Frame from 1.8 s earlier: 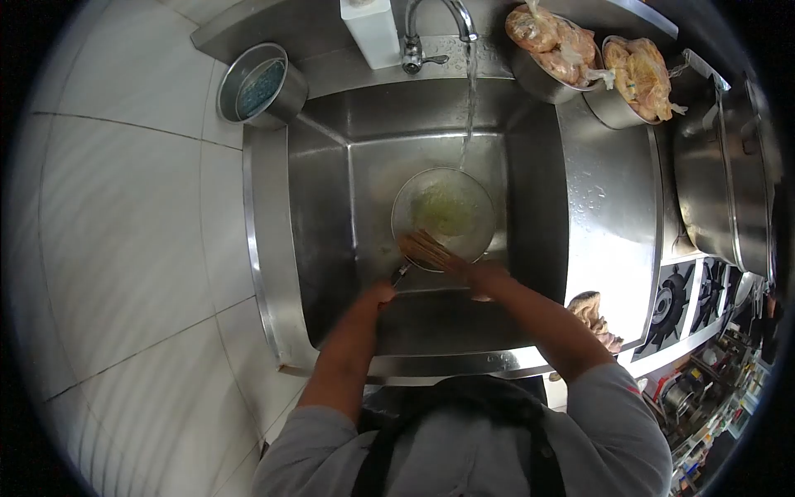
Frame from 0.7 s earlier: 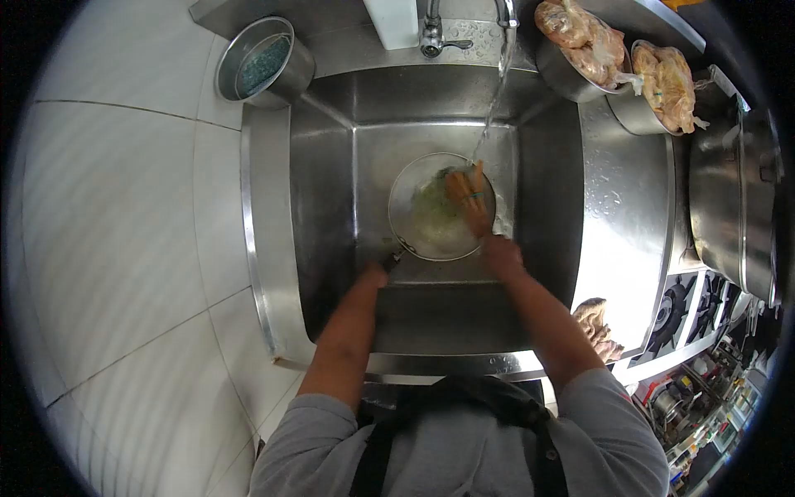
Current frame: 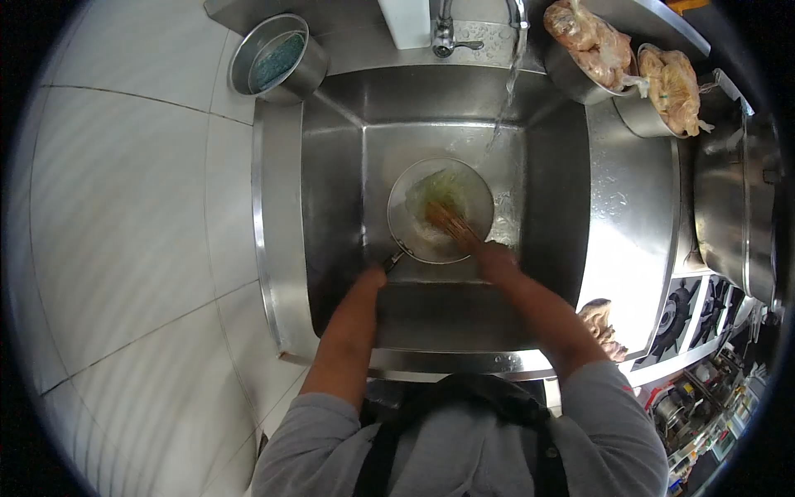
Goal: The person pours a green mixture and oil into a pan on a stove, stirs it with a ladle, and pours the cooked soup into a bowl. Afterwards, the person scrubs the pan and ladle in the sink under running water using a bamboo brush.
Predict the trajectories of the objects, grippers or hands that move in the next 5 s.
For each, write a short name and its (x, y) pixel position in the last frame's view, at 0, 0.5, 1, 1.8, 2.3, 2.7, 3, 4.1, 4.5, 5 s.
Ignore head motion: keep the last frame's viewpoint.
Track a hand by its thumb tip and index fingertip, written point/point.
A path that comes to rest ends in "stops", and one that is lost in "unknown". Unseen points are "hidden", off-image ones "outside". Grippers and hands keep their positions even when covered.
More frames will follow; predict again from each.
metal pan with black handle: (441, 211) (441, 212) (439, 215) (437, 216) (440, 215) (490, 185) (510, 165) (431, 222) stops
bamboo brush: (462, 234) (432, 249) (445, 230) (458, 222) (450, 253) (555, 243) (585, 265) (436, 255) (431, 241) (427, 242)
left hand: (379, 278)/(375, 272) (379, 283)/(377, 278) (378, 286)/(377, 283) (377, 287)/(374, 285) (391, 287)/(384, 291) (488, 118)/(496, 141) (525, 97)/(528, 117) (384, 298)/(370, 305) (377, 292)/(375, 295) (379, 292)/(374, 292)
right hand: (474, 270)/(468, 254) (452, 277)/(444, 244) (460, 273)/(451, 237) (453, 266)/(451, 242) (461, 280)/(461, 247) (551, 303)/(579, 242) (573, 335)/(598, 280) (462, 293)/(455, 269) (445, 268)/(443, 257) (436, 266)/(441, 249)

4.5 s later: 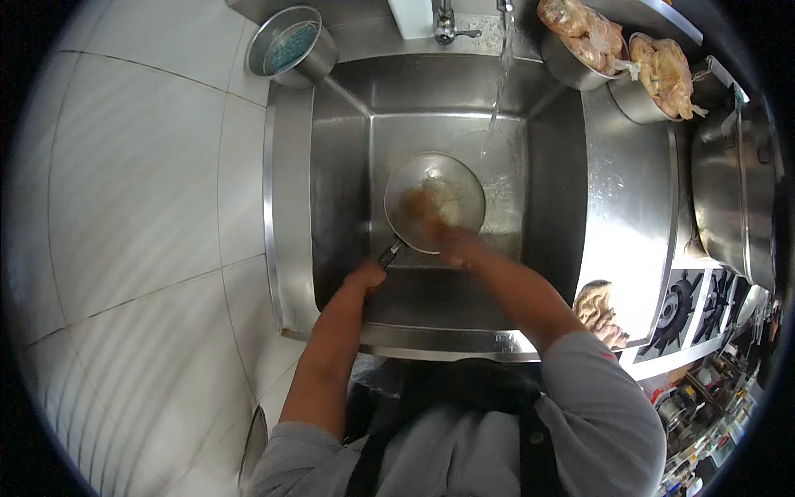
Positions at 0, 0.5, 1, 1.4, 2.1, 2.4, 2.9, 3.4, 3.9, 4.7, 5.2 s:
bamboo brush: (434, 222) (429, 223) (438, 231) (459, 212) (463, 206) (452, 224) (443, 226) (435, 227) (432, 216) (442, 209) (438, 204)
right hand: (447, 249)/(445, 239) (438, 245)/(443, 231) (460, 248)/(454, 228) (481, 247)/(472, 226) (480, 243)/(471, 225) (483, 247)/(472, 227) (471, 245)/(467, 227) (453, 254)/(449, 227) (439, 239)/(444, 216) (449, 238)/(450, 226) (444, 240)/(447, 228)

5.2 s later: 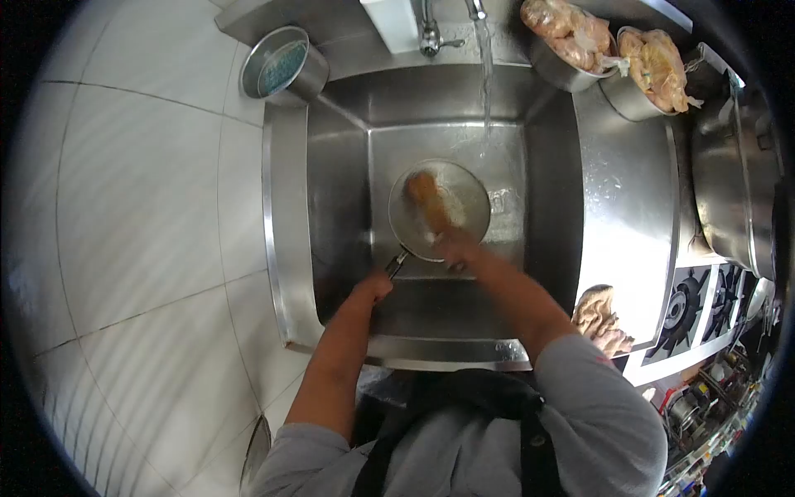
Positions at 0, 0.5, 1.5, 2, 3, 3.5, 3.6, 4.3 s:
metal pan with black handle: (440, 210) (439, 209) (480, 185) (459, 176) (461, 171) (443, 166) (450, 166) (449, 161)
bamboo brush: (436, 215) (426, 230) (485, 189) (480, 186) (486, 231) (494, 212) (494, 188) (459, 206)
left hand: (382, 290)/(379, 294) (394, 285)/(388, 291) (449, 300)/(443, 300) (435, 294)/(428, 294) (437, 291)/(432, 287) (422, 284)/(417, 281) (421, 284)/(417, 281) (427, 282)/(422, 279)
right hand: (443, 251)/(446, 239) (437, 259)/(438, 240) (478, 253)/(469, 206) (491, 233)/(491, 188) (495, 264)/(489, 221) (497, 252)/(493, 212) (496, 240)/(495, 196) (480, 245)/(476, 218)

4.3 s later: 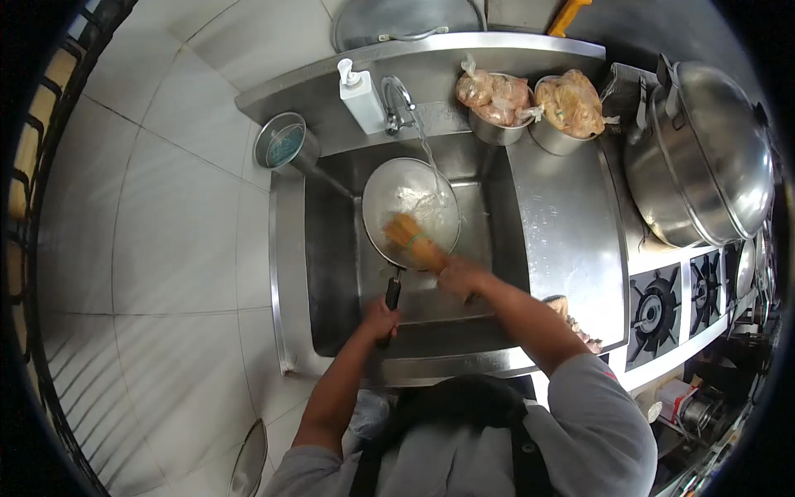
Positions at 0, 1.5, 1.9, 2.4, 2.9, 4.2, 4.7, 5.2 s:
metal pan with black handle: (411, 214) (433, 231) (432, 238) (435, 237) (358, 208) (390, 190) (390, 189) (420, 195)
bamboo brush: (425, 251) (419, 237) (450, 231) (434, 235) (490, 281) (429, 243) (435, 229) (444, 243)
left hand: (401, 310)/(397, 308) (420, 321)/(416, 318) (420, 325)/(417, 321) (422, 328)/(418, 323) (363, 333)/(356, 333) (377, 304)/(369, 298) (372, 301)/(365, 293) (398, 296)/(391, 290)
right hand: (444, 280)/(440, 260) (428, 274)/(431, 259) (459, 268)/(459, 247) (446, 273)/(447, 246) (519, 329)/(511, 279) (474, 265)/(450, 246) (468, 244)/(461, 235) (477, 266)/(476, 258)

